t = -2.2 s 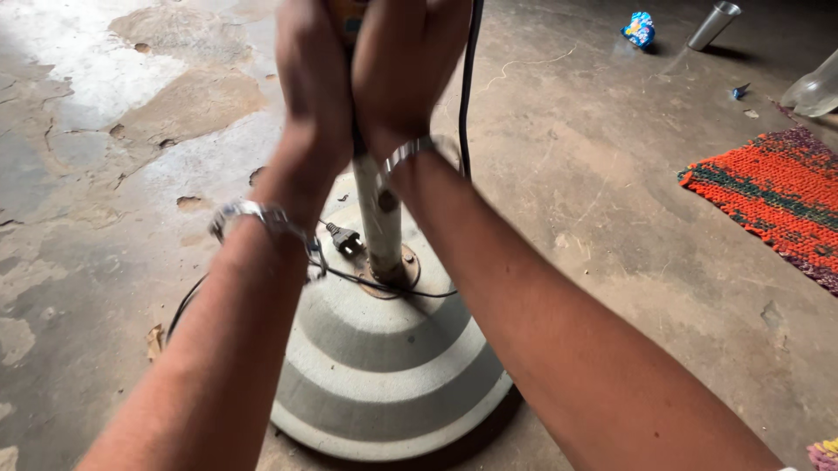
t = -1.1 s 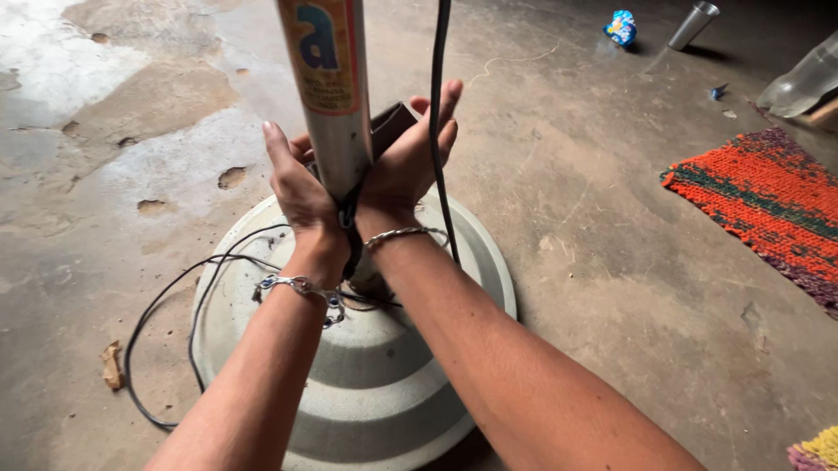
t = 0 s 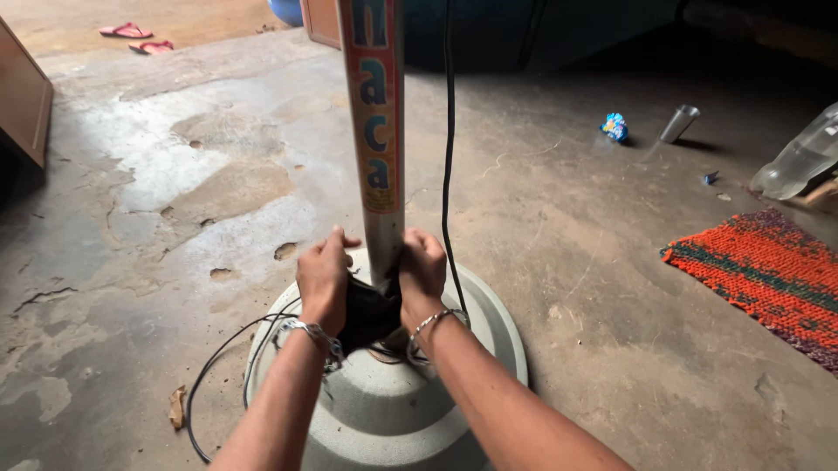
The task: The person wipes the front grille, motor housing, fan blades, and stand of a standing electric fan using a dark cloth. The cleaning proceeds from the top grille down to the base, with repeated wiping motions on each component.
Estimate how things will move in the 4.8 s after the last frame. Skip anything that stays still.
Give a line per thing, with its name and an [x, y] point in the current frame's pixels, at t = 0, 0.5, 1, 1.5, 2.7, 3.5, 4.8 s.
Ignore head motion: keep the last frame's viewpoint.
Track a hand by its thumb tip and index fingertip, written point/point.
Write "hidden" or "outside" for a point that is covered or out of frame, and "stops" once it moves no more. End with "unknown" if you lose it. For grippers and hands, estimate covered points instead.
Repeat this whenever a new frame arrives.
dark cloth: [371, 309] [325, 267] [343, 294] [354, 302] [357, 112] [382, 248] [392, 227]
left hand: [337, 230]/[358, 248] [278, 169]/[303, 182] [307, 185]/[329, 198] [313, 195]/[336, 206] [311, 108]/[333, 114] [327, 186]/[332, 185] [334, 168]/[394, 173]
right hand: [416, 233]/[403, 246] [386, 263]/[381, 268] [384, 286]/[386, 286] [394, 288]/[394, 286] [383, 135]/[414, 96] [417, 255]/[377, 222] [410, 190]/[381, 190]

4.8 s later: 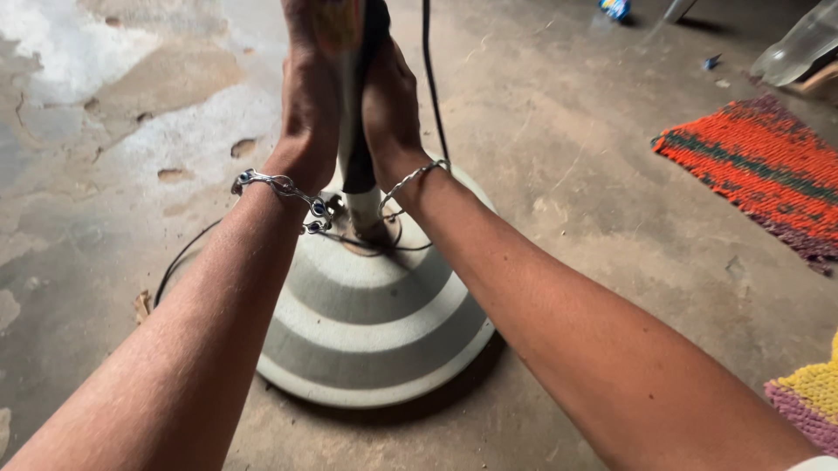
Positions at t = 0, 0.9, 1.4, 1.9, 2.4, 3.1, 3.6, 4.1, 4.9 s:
dark cloth: [365, 92] [369, 204] [355, 147] [372, 107] [376, 196] [317, 141] [313, 122] [345, 191] [350, 190]
left hand: outside/[364, 19] [295, 108]/[345, 120] [292, 110]/[347, 120] [293, 96]/[341, 103] [312, 91]/[342, 100] [317, 129]/[316, 153] [263, 84]/[315, 91] [336, 157]/[361, 164] [335, 138]/[362, 153]
right hand: [384, 39]/[349, 44] [382, 122]/[348, 145] [375, 74]/[347, 91] [365, 40]/[342, 61] [350, 90]/[334, 122] [381, 85]/[351, 113] [397, 75]/[358, 110] [374, 107]/[345, 129] [397, 123]/[372, 139]

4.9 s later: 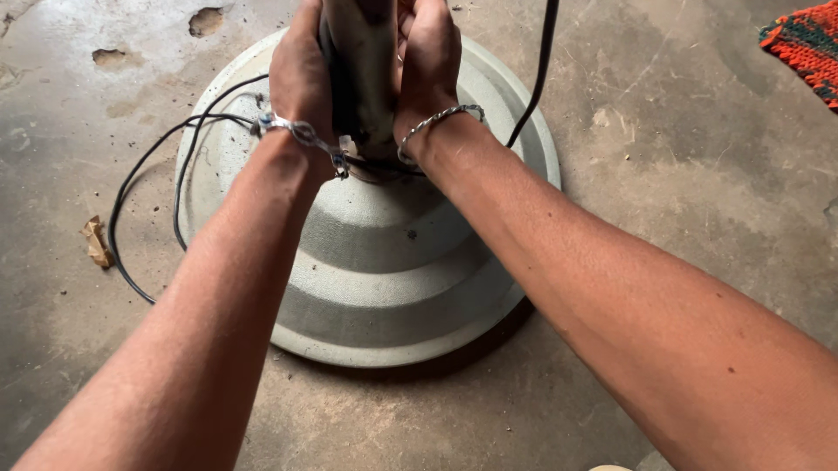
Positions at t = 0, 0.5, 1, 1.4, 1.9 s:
dark cloth: [339, 85] [352, 116] [349, 107] [338, 97] [359, 121]
left hand: outside/[356, 28] [329, 39]/[363, 52] [319, 47]/[356, 41] outside/[362, 32] [318, 25]/[353, 39]
right hand: outside/[371, 5] outside/[379, 9] [433, 8]/[382, 23] [432, 0]/[378, 19] outside/[376, 18]

